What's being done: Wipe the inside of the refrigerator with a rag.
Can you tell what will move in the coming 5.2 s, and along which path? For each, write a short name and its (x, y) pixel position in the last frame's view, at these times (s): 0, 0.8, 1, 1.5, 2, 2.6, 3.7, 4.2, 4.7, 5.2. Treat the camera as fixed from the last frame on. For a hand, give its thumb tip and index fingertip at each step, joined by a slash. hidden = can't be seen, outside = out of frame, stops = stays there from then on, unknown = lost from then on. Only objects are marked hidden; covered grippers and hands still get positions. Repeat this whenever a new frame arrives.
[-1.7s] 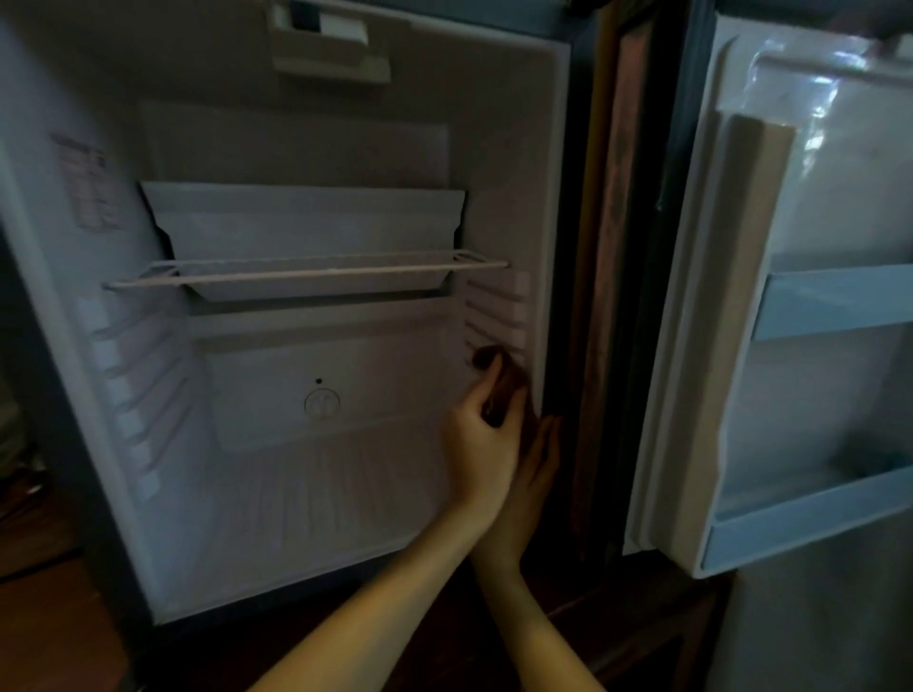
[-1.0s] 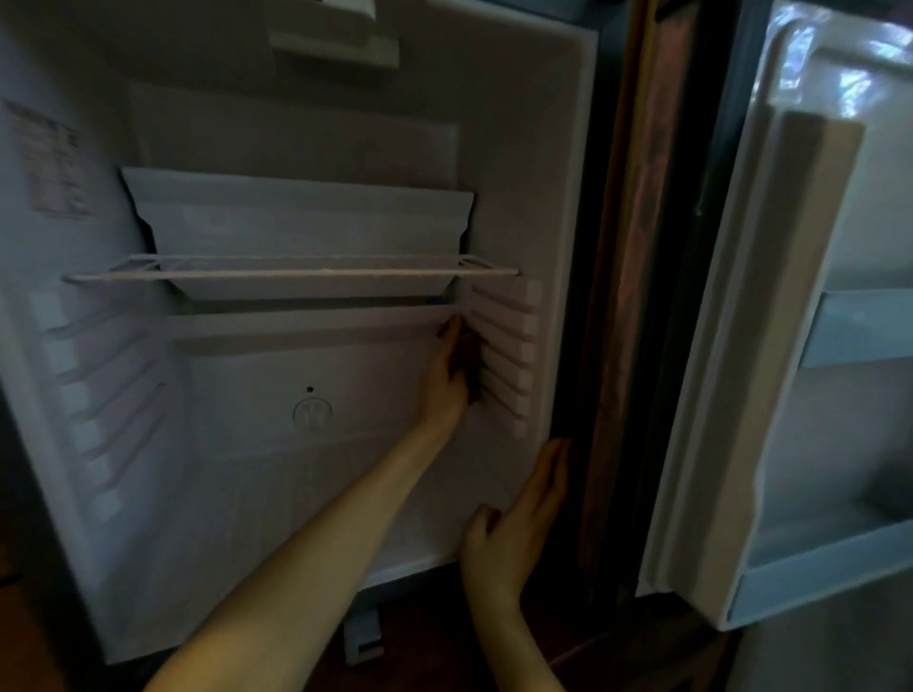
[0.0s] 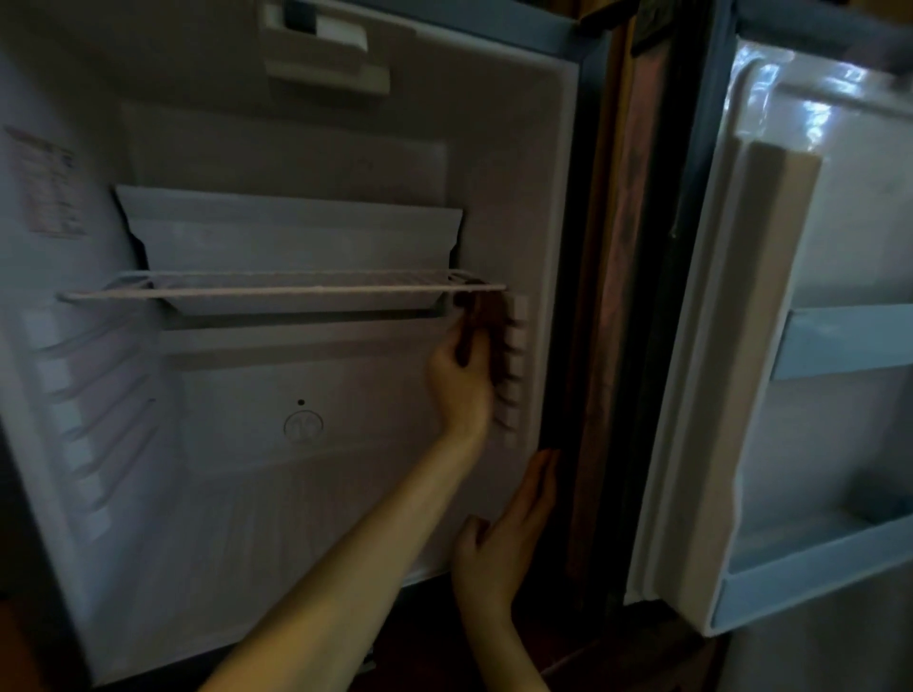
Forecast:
dark brown rag: (486, 325) (470, 348) (515, 366) (466, 325) (471, 329) (527, 363) (479, 358) (462, 352) (478, 367) (487, 416)
left hand: (473, 337)/(477, 322) (458, 372)/(462, 359) (507, 395)/(511, 349) (449, 343)/(458, 304) (459, 335)/(462, 298) (507, 374)/(512, 335) (463, 370)/(468, 323) (450, 365)/(452, 312) (475, 396)/(478, 339) (482, 447)/(485, 385)
right hand: (480, 523)/(547, 454) (478, 527)/(548, 455) (459, 503)/(547, 452) (478, 527)/(547, 450) (477, 530)/(549, 450) (479, 529)/(547, 457) (481, 527)/(548, 454) stops

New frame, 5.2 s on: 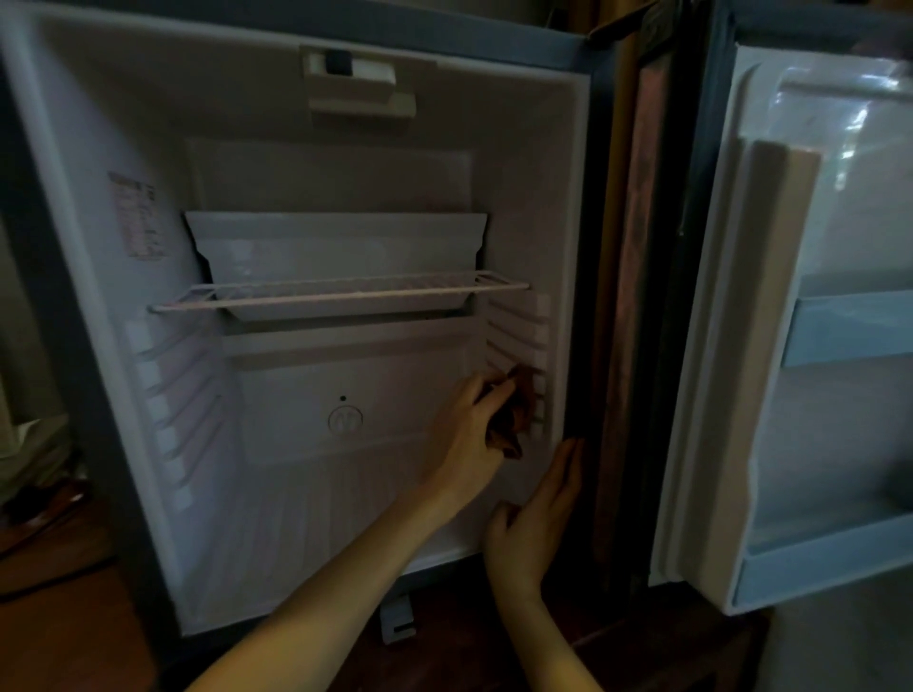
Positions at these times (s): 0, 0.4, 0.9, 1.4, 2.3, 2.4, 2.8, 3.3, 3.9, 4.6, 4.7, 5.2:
dark brown rag: (514, 408) (492, 371) (510, 400) (500, 382) (509, 413) (500, 404) (490, 400) (525, 450) (492, 415) (506, 461) (498, 454) (474, 371)
left hand: (509, 438)/(512, 379) (486, 390)/(484, 331) (502, 422)/(506, 361) (501, 407)/(494, 345) (494, 432)/(505, 377) (492, 423)/(496, 366) (485, 402)/(488, 359) (515, 466)/(529, 413) (490, 429)/(485, 384) (484, 453)/(506, 432) (474, 438)/(493, 420) (383, 325)/(383, 246)
right hand: (514, 509)/(573, 442) (511, 509)/(573, 441) (516, 508)/(572, 443) (517, 510)/(574, 443) (513, 502)/(570, 442) (518, 506)/(572, 443) (517, 508)/(575, 443) (505, 497)/(569, 441) (518, 510)/(574, 442) (497, 495)/(561, 438) (477, 489)/(532, 427) (509, 396)/(482, 347)

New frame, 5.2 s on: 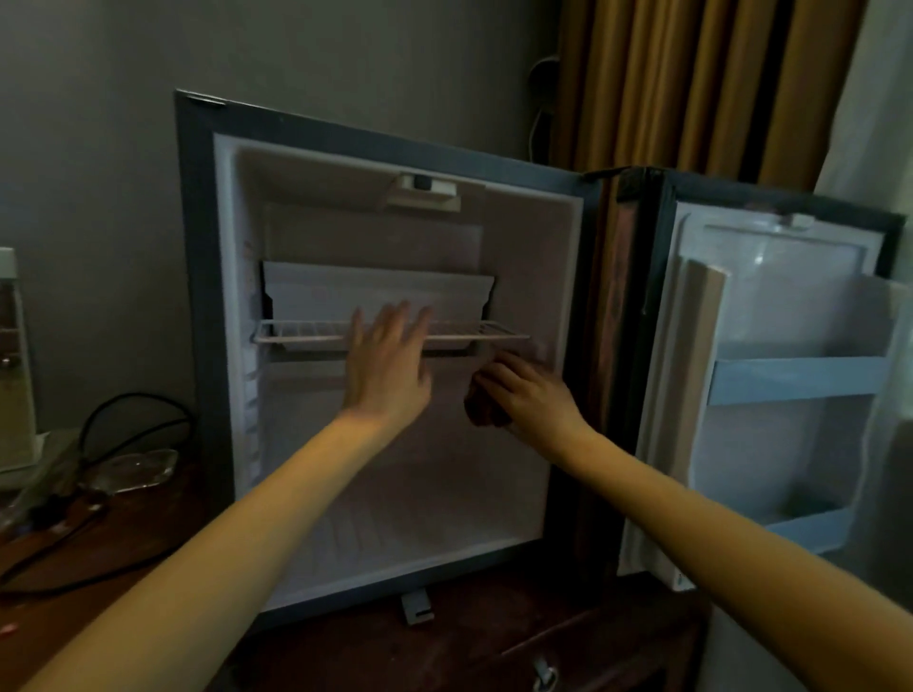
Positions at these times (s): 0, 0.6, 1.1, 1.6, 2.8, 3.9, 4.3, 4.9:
dark brown rag: (485, 401) (519, 416) (539, 359) (510, 316) (497, 306) (318, 249) (328, 249) (446, 247)
left hand: (424, 361)/(427, 302) (403, 381)/(407, 323) (406, 379)/(409, 319) (451, 352)/(446, 316) (454, 345)/(407, 266) (369, 320)/(302, 264) (350, 314)/(288, 253) (359, 316)/(288, 250)
right hand: (511, 422)/(492, 382) (523, 418)/(529, 417) (559, 381)/(553, 361) (505, 318)/(525, 316) (513, 318)/(528, 309) (308, 245)/(333, 256) (328, 249)/(336, 255) (468, 229)/(485, 235)

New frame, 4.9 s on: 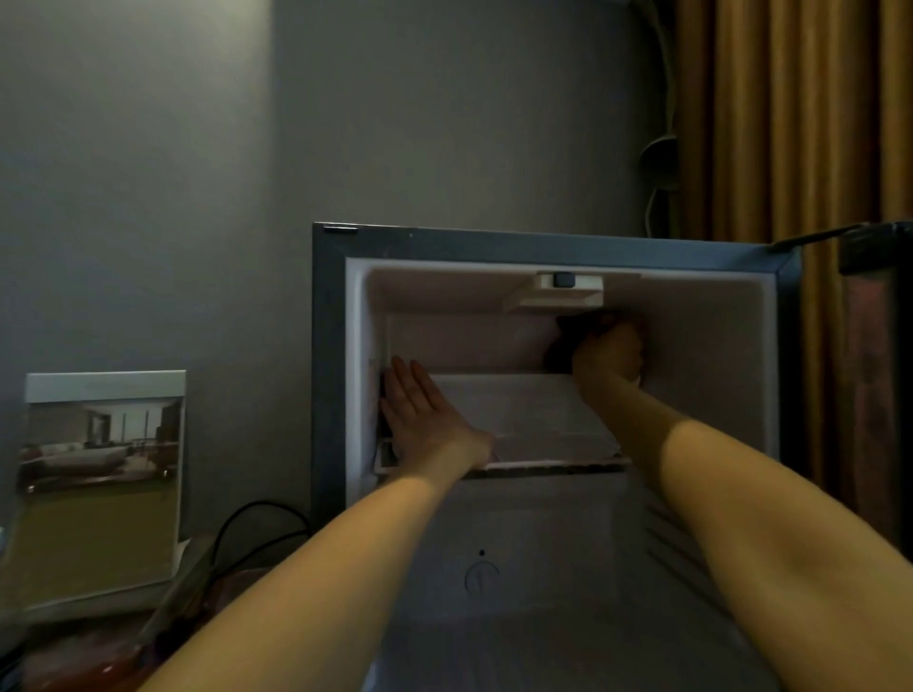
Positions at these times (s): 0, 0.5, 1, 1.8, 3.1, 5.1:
dark brown rag: (573, 342) (400, 331) (545, 345) (407, 343) (397, 354) hidden
left hand: (482, 430)/(408, 361) (467, 412)/(405, 362) (476, 433)/(408, 362) (471, 435)/(409, 364) (364, 335)/(357, 250) (354, 315)/(377, 221)
right hand: (600, 321)/(619, 326) (409, 344)/(395, 332) (563, 352)/(546, 339) (414, 362)/(409, 364) (387, 357)/(385, 341) unknown

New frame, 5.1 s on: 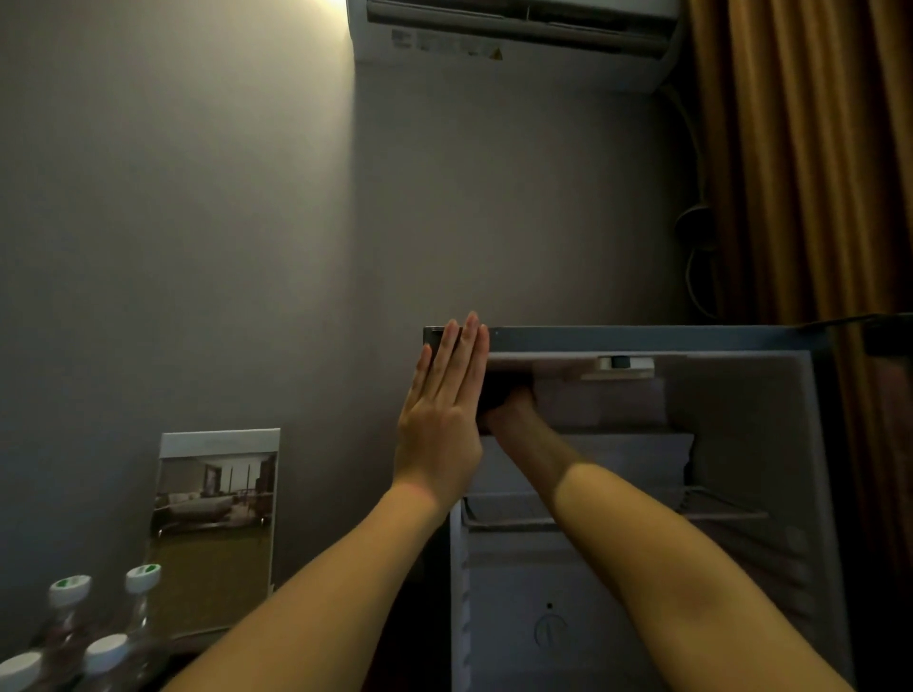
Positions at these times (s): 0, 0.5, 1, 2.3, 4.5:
dark brown rag: hidden (515, 385) (518, 392) (502, 387) (663, 393)
left hand: (452, 396)/(471, 324) (455, 398)/(472, 325) (451, 398)/(472, 326) (451, 396)/(470, 325) (599, 408)/(644, 332)

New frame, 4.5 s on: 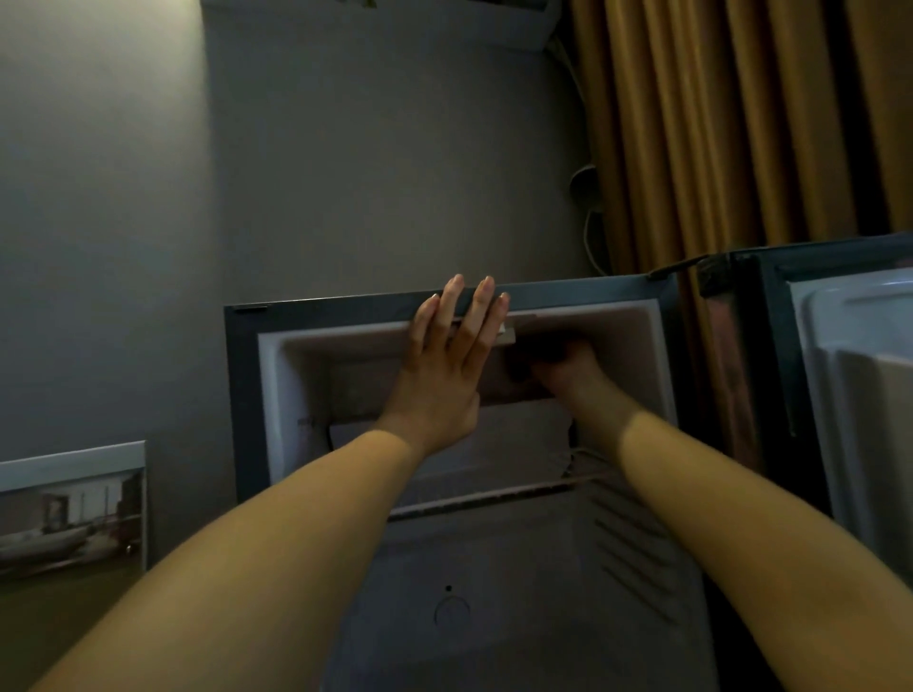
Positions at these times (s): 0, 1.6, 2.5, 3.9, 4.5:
dark brown rag: (539, 355) (558, 350) (592, 330) (477, 386) (503, 385)
left hand: (462, 379)/(493, 291) (480, 401)/(486, 289) (499, 500)/(488, 448) (425, 460)/(353, 413) (413, 470)/(341, 420)
right hand: (531, 344)/(535, 349) (573, 314)/(560, 345) (616, 361)/(593, 327) (464, 388)/(473, 386) (489, 390)/(498, 384)

